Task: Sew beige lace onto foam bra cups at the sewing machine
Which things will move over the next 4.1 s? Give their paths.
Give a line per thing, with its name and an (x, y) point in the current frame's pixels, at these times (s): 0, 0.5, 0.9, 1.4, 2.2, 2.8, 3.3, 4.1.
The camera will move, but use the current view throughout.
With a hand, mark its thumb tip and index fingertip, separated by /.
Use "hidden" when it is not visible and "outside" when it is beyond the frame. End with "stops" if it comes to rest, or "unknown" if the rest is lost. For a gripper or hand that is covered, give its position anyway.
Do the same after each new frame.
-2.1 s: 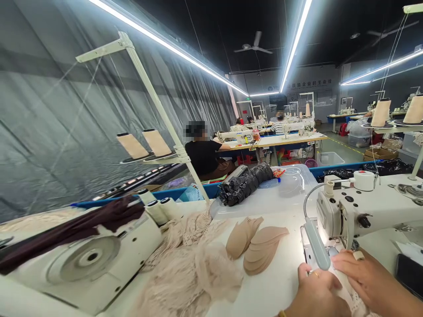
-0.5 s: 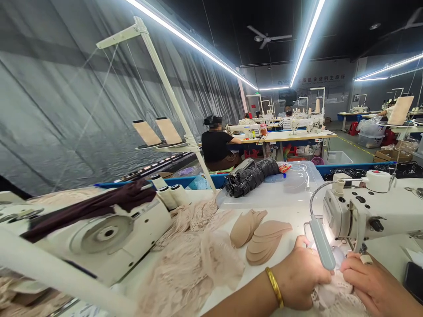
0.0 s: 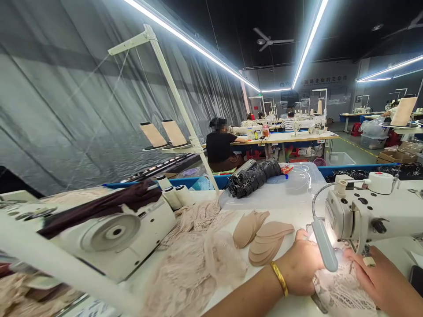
beige lace-covered bra cup: (338, 278) (335, 276) (336, 270) (337, 277) (329, 262) (328, 259) (328, 261) (334, 270)
left hand: (315, 282)/(317, 276) (324, 285)/(326, 277) outside/(326, 282) (324, 307)/(327, 293) (318, 273)/(319, 273) (318, 273)/(318, 273) (319, 275)/(320, 275) (322, 283)/(321, 280)
right hand: (355, 262)/(341, 258) (358, 277)/(339, 261) (358, 272)/(344, 275) (363, 280)/(353, 281) (345, 270)/(334, 259) (354, 267)/(342, 255) (356, 264)/(344, 258) (354, 275)/(343, 273)

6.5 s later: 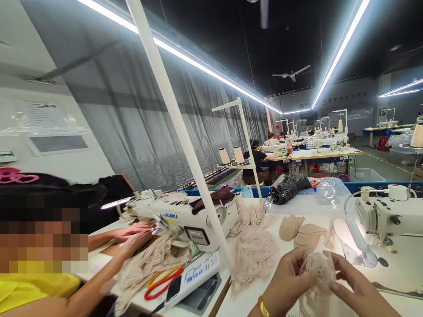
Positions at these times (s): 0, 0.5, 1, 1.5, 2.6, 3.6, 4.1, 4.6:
beige lace and mesh piece: (317, 282) (333, 284) (331, 288) (341, 296) (338, 264) (340, 255) (339, 251) (347, 248)
beige foam bra cup: (290, 227) (290, 227) (292, 225) (333, 283) (344, 275) (357, 274) (358, 271) (354, 259)
left hand: (320, 277)/(308, 272) (327, 274)/(315, 270) (296, 222)/(292, 219) (327, 270)/(324, 261) (349, 293)/(344, 288) (361, 283)/(356, 279) (361, 276)/(355, 275) (360, 268)/(356, 262)

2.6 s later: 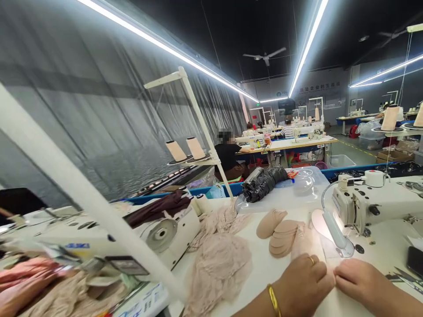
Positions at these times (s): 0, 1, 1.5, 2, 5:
beige lace and mesh piece: (317, 262) (319, 252) (318, 247) (325, 242) (336, 296)
beige foam bra cup: (324, 273) (336, 259) (337, 256) (334, 246) hidden
left hand: (328, 292)/(324, 288) (340, 279)/(335, 276) (340, 271)/(334, 271) (339, 261)/(334, 255) (325, 283)/(333, 282)
right hand: (335, 279)/(334, 287) (360, 276)/(352, 289) (355, 268)/(342, 270) (352, 255)/(341, 257) unknown

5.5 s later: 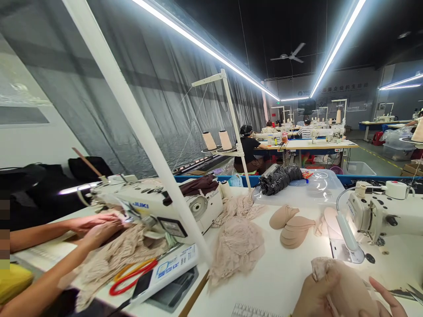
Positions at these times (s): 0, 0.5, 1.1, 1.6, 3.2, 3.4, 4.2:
beige lace and mesh piece: (344, 287) (363, 294) (349, 277) (350, 276) (351, 272) (352, 270) (356, 264)
left hand: (334, 268)/(345, 274) outside (339, 297)/(335, 298) (340, 290)/(337, 289) (329, 259)/(331, 266) (337, 255)/(335, 264) (351, 255)/(353, 261)

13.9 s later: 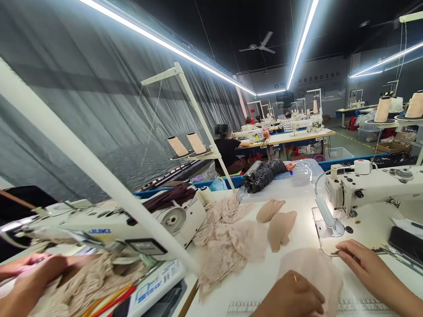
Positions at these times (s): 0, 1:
left hand: outside (279, 240)/(291, 233)
right hand: (339, 251)/(335, 256) (320, 243)/(324, 251)

